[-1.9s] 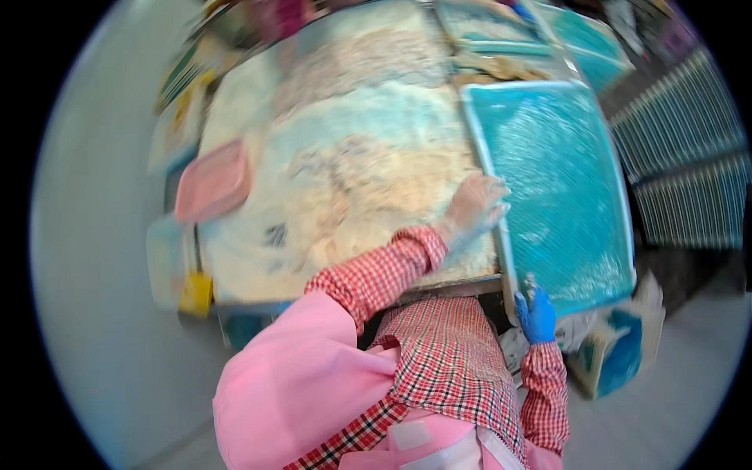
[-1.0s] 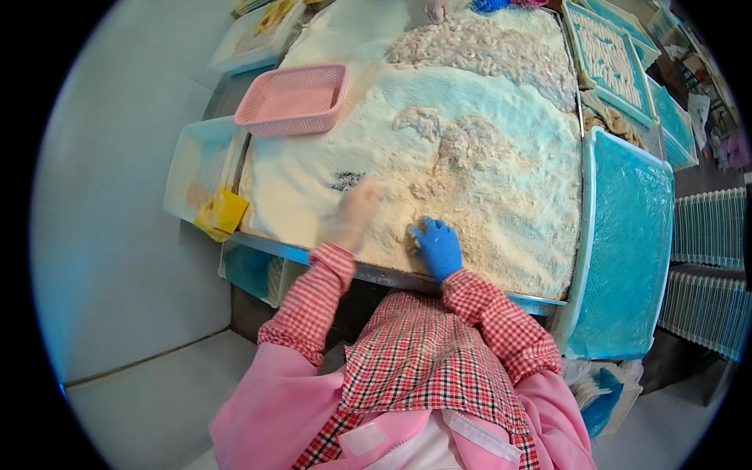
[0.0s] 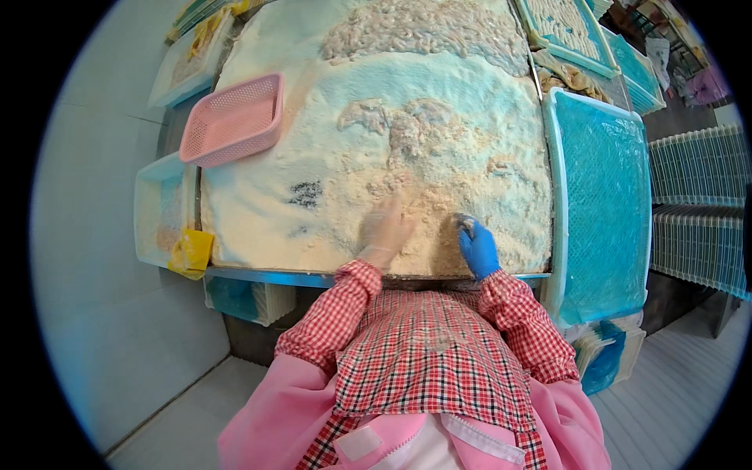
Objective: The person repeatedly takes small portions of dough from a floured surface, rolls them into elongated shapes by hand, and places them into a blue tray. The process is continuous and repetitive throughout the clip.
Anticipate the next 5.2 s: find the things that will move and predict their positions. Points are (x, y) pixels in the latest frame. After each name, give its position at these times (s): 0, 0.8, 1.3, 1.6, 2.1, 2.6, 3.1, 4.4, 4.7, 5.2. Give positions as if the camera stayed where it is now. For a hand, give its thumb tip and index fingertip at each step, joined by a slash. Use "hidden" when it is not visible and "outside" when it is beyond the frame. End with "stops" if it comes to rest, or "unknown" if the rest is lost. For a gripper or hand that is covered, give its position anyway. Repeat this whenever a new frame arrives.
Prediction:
floured dough strip: hidden (416, 214) (484, 189) (521, 176) (574, 158) (561, 132) stops
left hand: (401, 212)/(400, 194) (410, 197)/(425, 202) (478, 219)/(472, 189) (492, 208)/(492, 182) (467, 179)/(457, 156) (485, 170)/(478, 164) (408, 208)/(416, 200) (474, 213)/(473, 184) (483, 207)/(480, 178) (370, 209)/(357, 192)
right hand: (455, 229)/(454, 217) (466, 201)/(472, 180) (480, 213)/(462, 188) (503, 222)/(507, 193) (579, 136)/(567, 141) (579, 144)/(556, 153) (459, 211)/(455, 189) (461, 206)/(450, 190) (493, 212)/(487, 191) (586, 136)/(575, 141)

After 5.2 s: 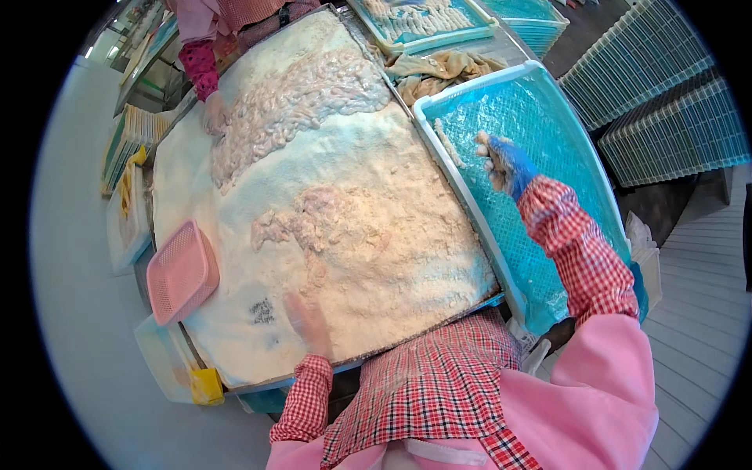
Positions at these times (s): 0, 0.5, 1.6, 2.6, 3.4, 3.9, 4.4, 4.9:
floured dough strip: (489, 159) (458, 148) stops
short floured dough strip: hidden hidden hidden hidden (365, 300) (374, 299) (383, 297) (384, 296)
left hand: (317, 302)/(299, 293) (310, 291)/(303, 288) (309, 321)/(302, 313) (315, 309)/(313, 303) (360, 317)/(352, 303) (381, 307)/(378, 282) (361, 295)/(346, 273) (388, 308)/(378, 283)
right hand: (476, 133)/(470, 143) (478, 141)/(471, 147) (361, 308)/(349, 304) (380, 289)/(381, 291) (379, 282)/(365, 285) (376, 303)/(368, 275) (392, 268)/(378, 276) (378, 289)/(362, 285)

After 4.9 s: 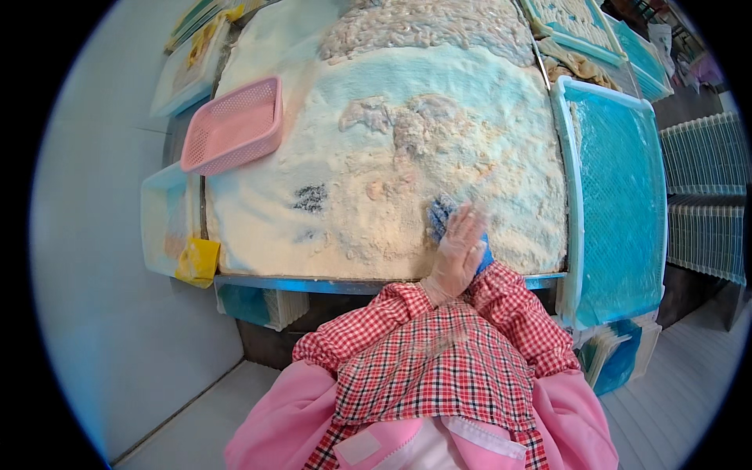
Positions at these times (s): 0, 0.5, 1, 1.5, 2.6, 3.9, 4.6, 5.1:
short floured dough strip: (460, 229) (462, 229) (468, 241) (576, 201) hidden hidden hidden hidden
left hand: (473, 237)/(474, 208) (413, 241)/(412, 221) (480, 214)/(473, 183) (473, 161)/(470, 144) (446, 215)/(444, 194) (400, 217)/(400, 211) (442, 216)/(436, 207) (475, 241)/(476, 210)
right hand: (458, 219)/(438, 212) (490, 208)/(467, 202) (491, 222)/(473, 219) (599, 191)/(583, 189) (589, 286)/(589, 271) (461, 205)/(459, 193) (492, 187)/(467, 183) (470, 232)/(467, 200)

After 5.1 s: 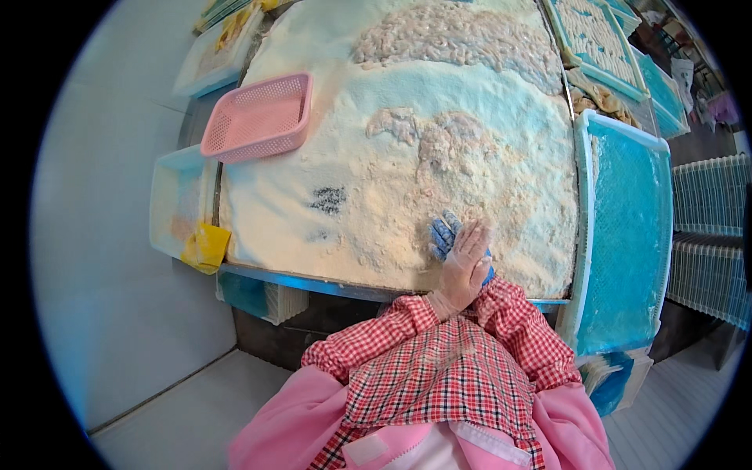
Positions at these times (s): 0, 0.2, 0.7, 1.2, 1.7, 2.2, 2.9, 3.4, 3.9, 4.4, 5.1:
floured dough strip: hidden hidden hidden hidden hidden hidden hidden (450, 235) (457, 238) (525, 227) (600, 171)
left hand: (488, 261)/(493, 231) (473, 241)/(477, 215) (409, 223)/(395, 210) (423, 225)/(416, 199) (430, 230)/(430, 215) (414, 218)/(411, 203) (454, 240)/(453, 222) (440, 207)/(433, 188) (476, 242)/(471, 215) (407, 251)/(406, 222) (429, 170)/(425, 169)
right hand: (483, 251)/(484, 220) (481, 237)/(477, 207) (458, 221)/(442, 230) (555, 265)/(537, 263) (602, 313)/(598, 306) (437, 241)/(443, 214) (492, 229)/(485, 202) (472, 265)/(472, 254) (481, 228)/(467, 224) (540, 202)/(521, 201) (618, 154)/(601, 154)

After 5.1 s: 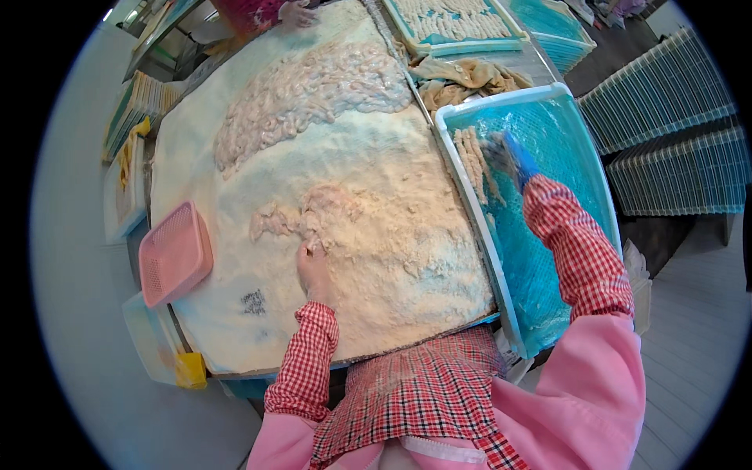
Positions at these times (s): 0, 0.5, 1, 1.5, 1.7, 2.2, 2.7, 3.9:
left hand: (318, 244)/(317, 241) (303, 303)/(295, 297) (327, 309)/(316, 288) (335, 306)/(332, 298) (330, 318)/(329, 305) (346, 315)/(336, 295) (380, 297)/(361, 279) (397, 286)/(381, 256)
right hand: (505, 131)/(490, 137) (394, 253)/(390, 232) (373, 265)/(376, 258) (395, 282)/(382, 263) (396, 275)/(383, 268) (390, 321)/(377, 312) (394, 288)/(395, 288) (420, 276)/(403, 261)

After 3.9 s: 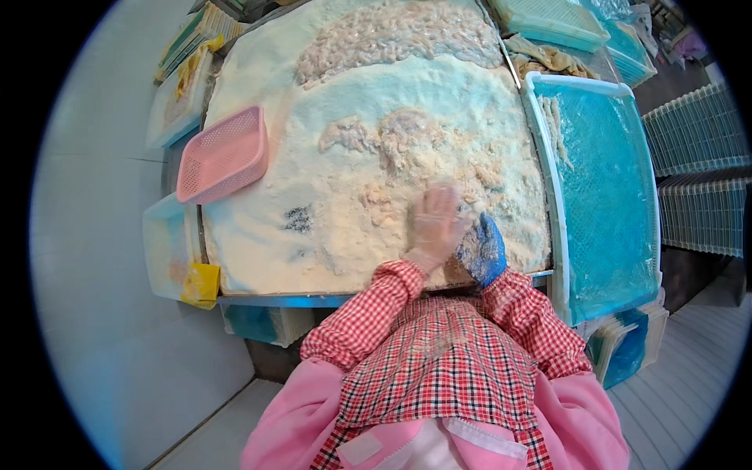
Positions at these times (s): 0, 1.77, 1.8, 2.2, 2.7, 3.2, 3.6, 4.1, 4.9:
short floured dough strip: hidden hidden hidden (376, 240) (412, 244) (453, 250) (591, 265) (575, 267) (575, 267)
left hand: (466, 219)/(457, 187) (387, 240)/(382, 228) (382, 239)/(378, 230) (383, 247)/(377, 229) (435, 239)/(428, 212) (451, 212)/(445, 186) (484, 179)/(492, 167) (432, 191)/(435, 181) (412, 240)/(416, 222)
right hand: (488, 217)/(474, 200) (573, 113)/(557, 115) (573, 116)/(561, 117) (483, 215)/(478, 205) (438, 231)/(427, 216) (469, 230)/(451, 226) (596, 254)/(586, 248) (570, 288)/(577, 269) (457, 195)/(456, 180)

